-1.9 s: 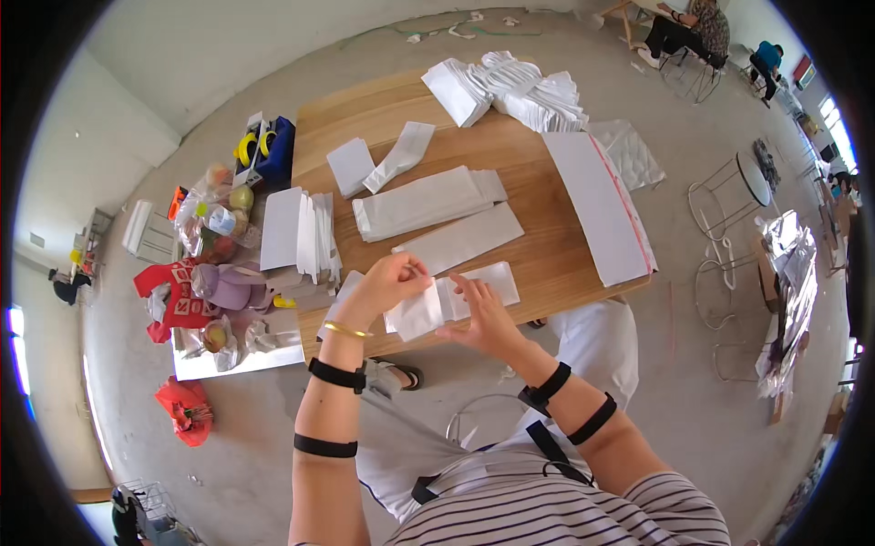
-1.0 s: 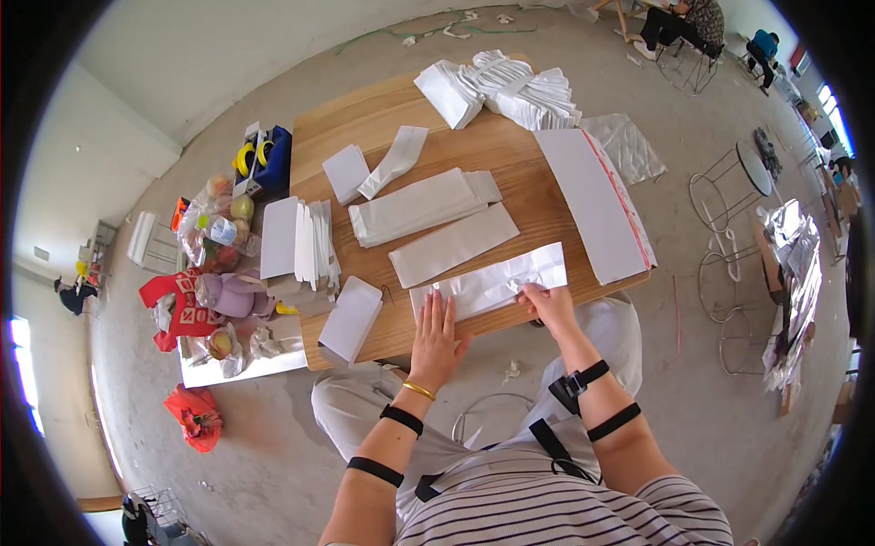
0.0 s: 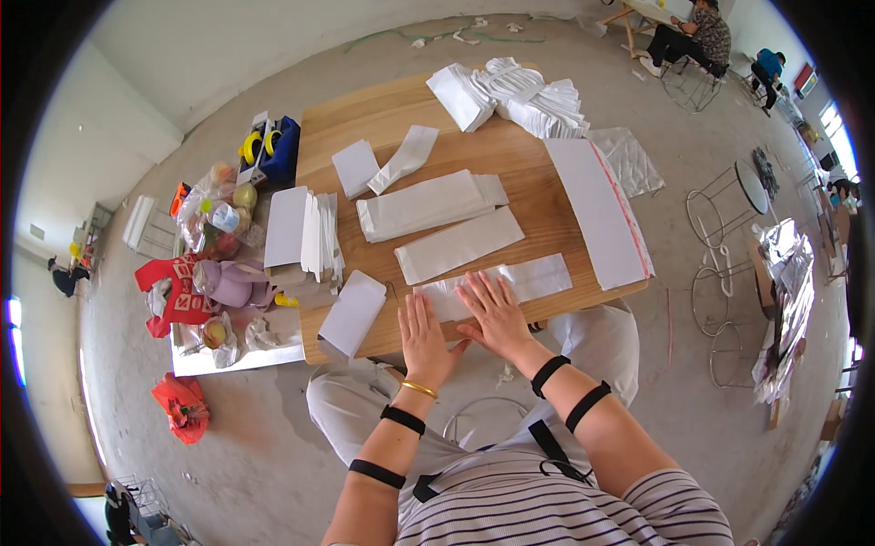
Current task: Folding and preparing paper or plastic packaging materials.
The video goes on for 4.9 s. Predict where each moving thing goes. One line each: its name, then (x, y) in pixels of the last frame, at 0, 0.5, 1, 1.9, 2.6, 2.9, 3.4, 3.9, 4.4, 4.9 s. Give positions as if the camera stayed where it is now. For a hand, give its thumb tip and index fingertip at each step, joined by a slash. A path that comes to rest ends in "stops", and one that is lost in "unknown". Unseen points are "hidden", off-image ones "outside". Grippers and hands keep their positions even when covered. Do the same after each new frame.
long white paper strip: (495, 285) (494, 286) (494, 284) (477, 289) (483, 290) (494, 287) (515, 281) (501, 284) (507, 283) (509, 286)
left hand: (463, 339)/(424, 295) (470, 330)/(434, 292) (444, 312)/(432, 290) (388, 305)/(390, 310) (406, 300)/(405, 306) (446, 295)/(439, 300) (500, 287)/(490, 289) (477, 309)/(462, 281) (481, 329)/(462, 285) (486, 325)/(467, 283)
right hand: (460, 327)/(460, 285) (461, 327)/(459, 286) (455, 328)/(455, 286) (446, 332)/(449, 284) (458, 323)/(458, 279) (514, 298)/(524, 269) (525, 309)/(535, 285) (501, 304)/(509, 274) (480, 317)/(487, 274) (485, 318)/(484, 281)

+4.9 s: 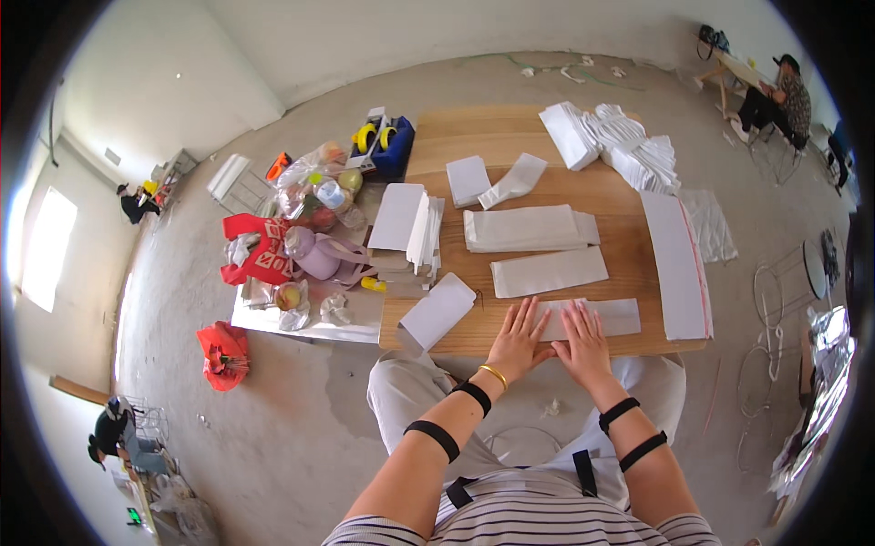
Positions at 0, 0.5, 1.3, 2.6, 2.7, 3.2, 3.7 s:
long white paper strip: hidden hidden hidden (544, 276) (542, 273) (550, 263) (559, 266)
left hand: (556, 351)/(548, 309) (458, 374)/(456, 362) (423, 383)/(423, 372) (562, 272)/(560, 267) (561, 270)/(557, 267) (554, 260)/(549, 259) (559, 263)/(553, 263)
right hand: (556, 344)/(564, 310) (640, 371)/(645, 359) (653, 368)/(645, 392) (570, 378)/(571, 379) (570, 378)/(571, 378) (576, 372)/(576, 375) (584, 266)/(589, 269)

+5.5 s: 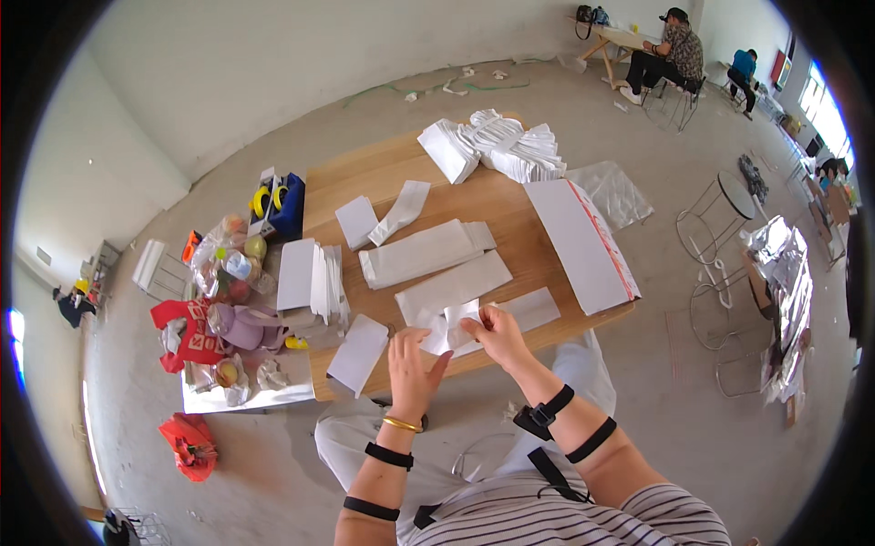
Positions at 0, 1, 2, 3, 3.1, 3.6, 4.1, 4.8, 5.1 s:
long white paper strip: (451, 329) (428, 355) (453, 361) (432, 344) (432, 344) (421, 348) (410, 350) (402, 345) (408, 350)
left hand: (441, 349)/(427, 335) (385, 359)/(383, 363) (428, 370)/(410, 373) (406, 360)/(388, 360) (407, 361)/(389, 360) (403, 361)/(389, 363) (409, 357)/(398, 364) (382, 336)/(385, 345) (358, 351)/(364, 351)
right hand: (460, 319)/(475, 330) (489, 338)/(507, 340) (513, 361)/(525, 366) (496, 324)/(510, 319) (492, 323)/(504, 315) (463, 337)/(461, 325) (452, 348)/(446, 333) (477, 334)/(476, 322) (548, 312)/(557, 307)

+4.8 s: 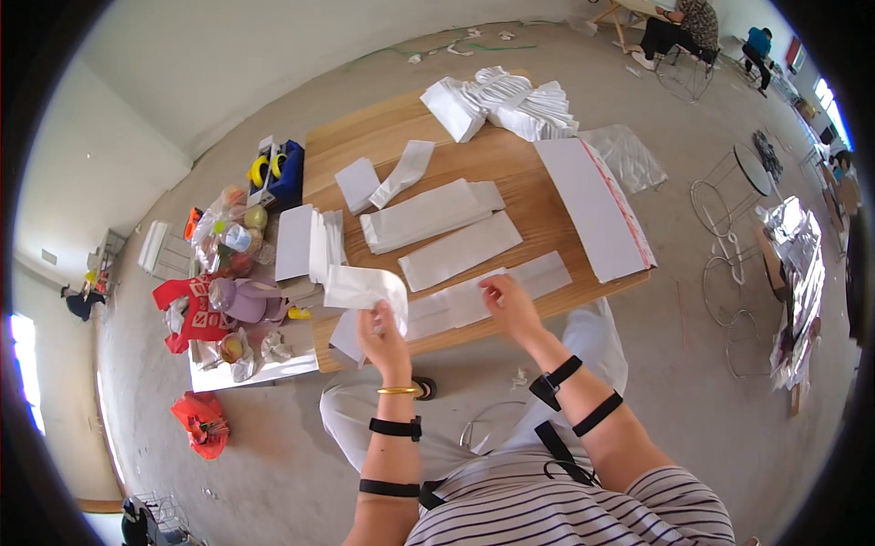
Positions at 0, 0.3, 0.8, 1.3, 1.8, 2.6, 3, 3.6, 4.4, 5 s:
long white paper strip: (533, 278) (526, 279) (519, 279) (493, 287) (484, 295) hidden hidden hidden hidden hidden
long white paper strip: (405, 311) (412, 316) (417, 316) (409, 318) (402, 307) (488, 292) (474, 292) (472, 295) (481, 292) (479, 294)
left hand: (384, 302)/(387, 312) (359, 320)/(366, 319) (357, 327)/(364, 325) (367, 324)/(374, 323) (395, 311)/(400, 325) (480, 336)/(471, 312) (478, 338)/(455, 315) (451, 326)/(412, 295) (485, 336)/(461, 295) (477, 338)/(461, 299)
right hand: (484, 299)/(482, 286) (558, 276)/(568, 271) (536, 271)/(543, 261) (467, 313)/(463, 299) (492, 294)/(493, 282) (510, 288)/(510, 292) (483, 286)/(481, 289) (484, 290)/(484, 291) (499, 292)/(500, 295) (501, 293)/(501, 295)

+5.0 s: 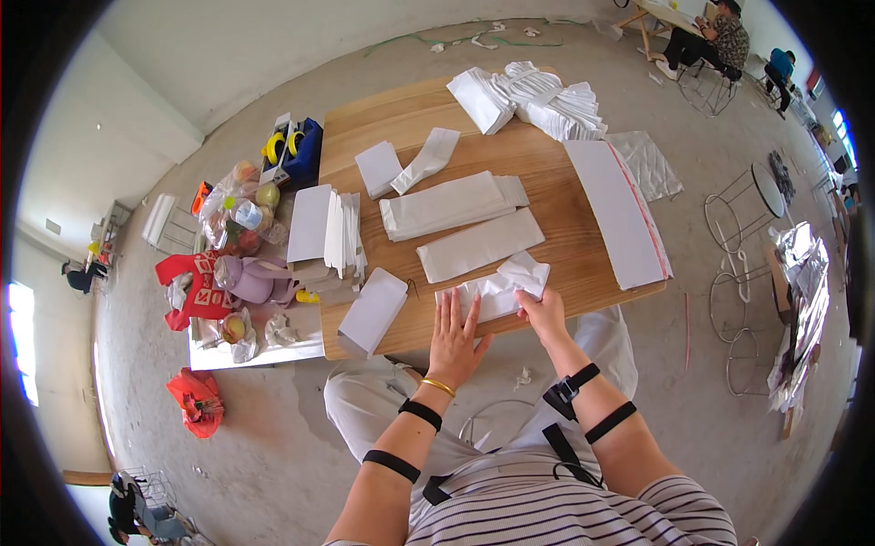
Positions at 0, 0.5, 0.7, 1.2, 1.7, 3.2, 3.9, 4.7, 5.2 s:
long white paper strip: (495, 291) (499, 291) (513, 290) (509, 289) (511, 287) (500, 291) (521, 284) (521, 285) (519, 291)
left hand: (490, 335)/(477, 294) (505, 341)/(485, 298) (504, 340)/(485, 297) (498, 340)/(481, 297) (487, 344)/(472, 304) (427, 310)/(426, 314) (504, 316)/(494, 301) (504, 333)/(493, 294) (466, 257)/(465, 248)
right hand: (517, 291)/(516, 294) (536, 280)/(533, 281) (564, 273)/(561, 274) (527, 302)/(535, 288) unknown

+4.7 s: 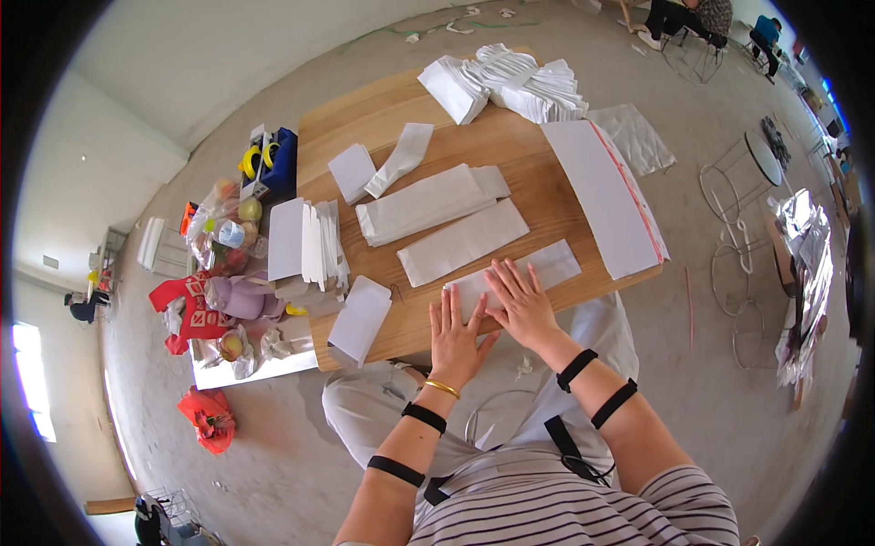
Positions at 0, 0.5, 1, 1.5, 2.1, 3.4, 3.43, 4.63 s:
long white paper strip: (463, 242) (463, 242) (470, 238) (462, 234) (453, 236) (457, 275) (457, 275) (490, 203)
left hand: (495, 332)/(480, 292) (450, 255)/(448, 246) (446, 246)/(443, 244) (439, 232)/(436, 233) (423, 237)/(418, 237) (386, 340)/(361, 303) (383, 339)/(361, 305) (303, 361)/(296, 359)
right hand: (488, 311)/(490, 274) (519, 294)/(521, 276) (523, 290)/(525, 278) (491, 282)/(487, 281) (490, 225)/(464, 232) (507, 253)/(513, 240) (499, 256)/(504, 244) (506, 181)/(493, 182)

